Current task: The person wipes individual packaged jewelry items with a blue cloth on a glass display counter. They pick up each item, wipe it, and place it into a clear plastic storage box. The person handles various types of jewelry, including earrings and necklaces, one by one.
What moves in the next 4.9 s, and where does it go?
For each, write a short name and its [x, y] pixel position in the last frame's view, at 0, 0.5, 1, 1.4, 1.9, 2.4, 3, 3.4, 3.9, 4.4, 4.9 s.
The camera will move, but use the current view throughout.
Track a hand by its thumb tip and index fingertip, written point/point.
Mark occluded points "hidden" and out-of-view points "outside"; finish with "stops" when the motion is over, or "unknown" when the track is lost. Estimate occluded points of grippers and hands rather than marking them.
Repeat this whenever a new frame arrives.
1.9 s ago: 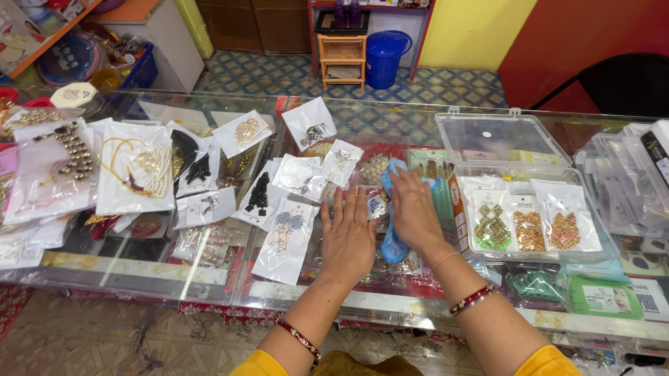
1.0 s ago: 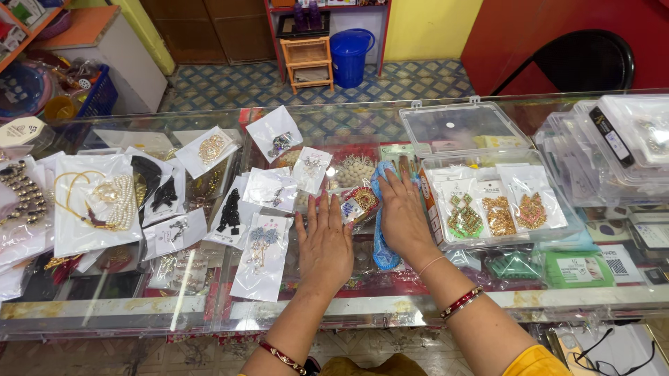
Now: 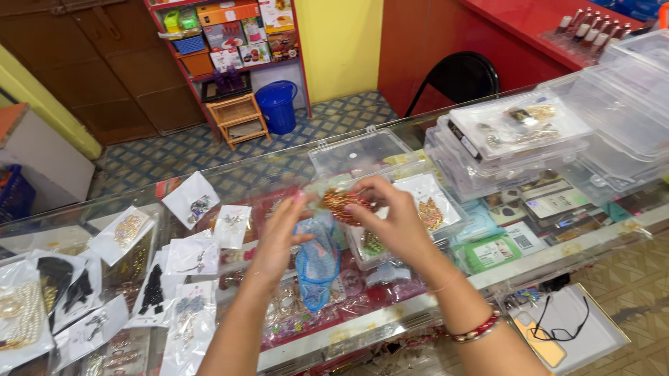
packet of red and gold teardrop earrings: [343, 204] [379, 217] [377, 232] [385, 225] [397, 221] hidden hidden hidden hidden hidden hidden
white packet with dark bead necklace: outside outside outside outside outside outside outside outside outside [36, 264] [57, 284]
white packet with pearl necklace: [19, 313] [19, 313] [19, 313] [19, 313] [19, 313] [19, 313] [19, 313] [19, 313] outside [56, 259] [60, 276]
left hand: [300, 199]/[312, 195] [359, 202]/[358, 194] [358, 212]/[344, 187] [371, 204]/[369, 191] [382, 209]/[375, 188] [330, 204]/[328, 179] [40, 331]/outside outside outside [77, 278]/[65, 264] [14, 323]/outside
right hand: [350, 209]/[353, 192] [395, 215]/[395, 212] [392, 230]/[399, 220] [400, 221]/[401, 207] [420, 216]/[414, 208] [343, 212]/[339, 195] [109, 306]/[100, 277] outside outside/[1, 297] [71, 238]/[114, 236] [69, 261]/[47, 231]

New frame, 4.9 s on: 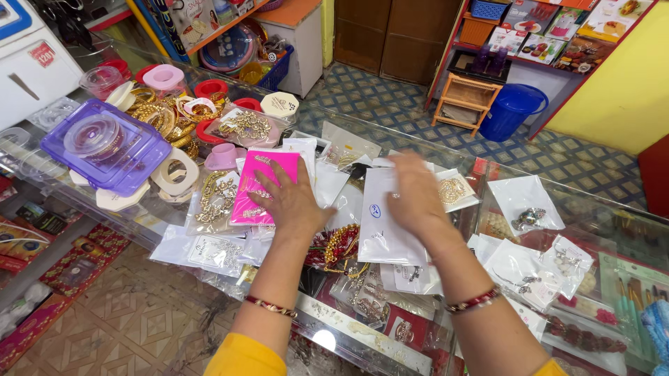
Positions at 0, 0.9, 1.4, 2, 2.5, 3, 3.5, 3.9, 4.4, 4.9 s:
blue cloth: [655, 329] [655, 329] [655, 329] [655, 329] [655, 329] [655, 329] outside [599, 361] outside [608, 367]
white packet of gold earrings with red beads: hidden hidden hidden [402, 163] [520, 250] [626, 331] [577, 334] [567, 326] [556, 318] [554, 332]
white packet with pearl necklace: [402, 213] [400, 200] [400, 200] [400, 200] hidden hidden hidden hidden hidden hidden
necklace packet with bright pink card: [266, 187] [271, 163] [275, 157] [279, 195] stops
left hand: [331, 214]/[296, 159] [283, 188]/[290, 152] [294, 194]/[292, 147] [376, 176]/[363, 158] [522, 245]/[528, 192] [609, 294]/[594, 268] [557, 290]/[544, 284] [525, 291]/[535, 286] [525, 287]/[525, 285] [547, 300]/[542, 288]
right hand: [389, 194]/[390, 158] [344, 182]/[334, 167] [330, 172]/[320, 168] [410, 165]/[399, 161] [536, 249]/[556, 204] [632, 332]/[622, 306] outside [580, 345]/[593, 305] outside/[592, 364] [593, 347]/[612, 316]

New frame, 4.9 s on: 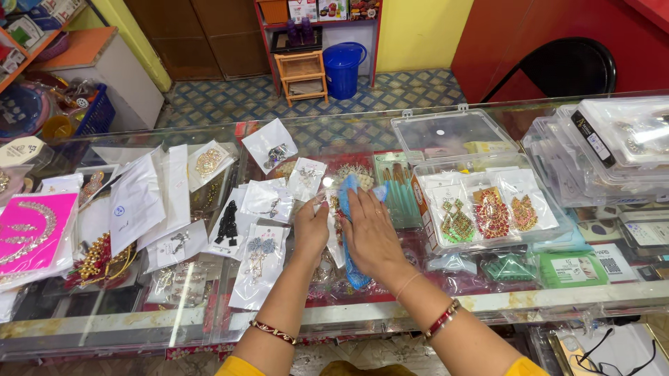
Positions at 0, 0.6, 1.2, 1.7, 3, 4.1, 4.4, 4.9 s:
blue cloth: [353, 230] [383, 256] [423, 276] stops
packet of red and gold teardrop earrings: [489, 212] [489, 212] [489, 212] [489, 212] [489, 212] [489, 212] [468, 195] [531, 138]
clear plastic hinged box of earrings: [485, 207] [485, 207] [485, 207] [479, 206] [482, 190] [470, 187] [457, 185] [514, 122]
left hand: [326, 203]/[326, 196] [309, 201]/[307, 192] [398, 169]/[381, 146] [389, 122]/[402, 134] [461, 237]/[460, 195] [446, 216]/[413, 179] [419, 208]/[382, 184] [482, 179]/[417, 123]
right hand: [344, 221]/[352, 191] [382, 260]/[373, 228] [450, 227]/[461, 194] [457, 225]/[472, 186] [530, 220]/[517, 198] [521, 211]/[520, 188] [510, 202]/[512, 178] [542, 166]/[571, 119]

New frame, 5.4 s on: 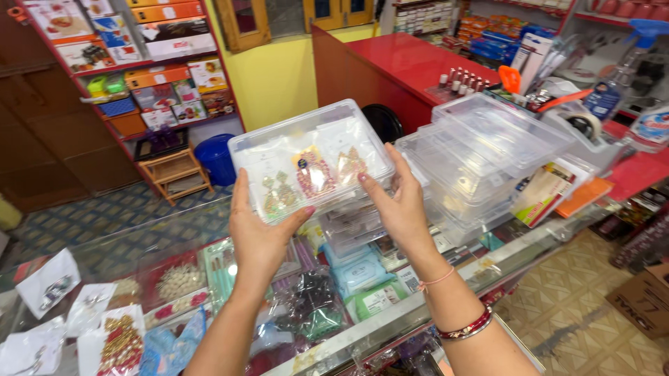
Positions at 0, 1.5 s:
packet of red and gold teardrop earrings: [313, 173] [377, 163]
clear plastic hinged box of earrings: [310, 163] [372, 157]
left hand: [310, 210]/[241, 170] [380, 185]/[324, 147]
right hand: [362, 179]/[383, 146] [418, 161]/[422, 140]

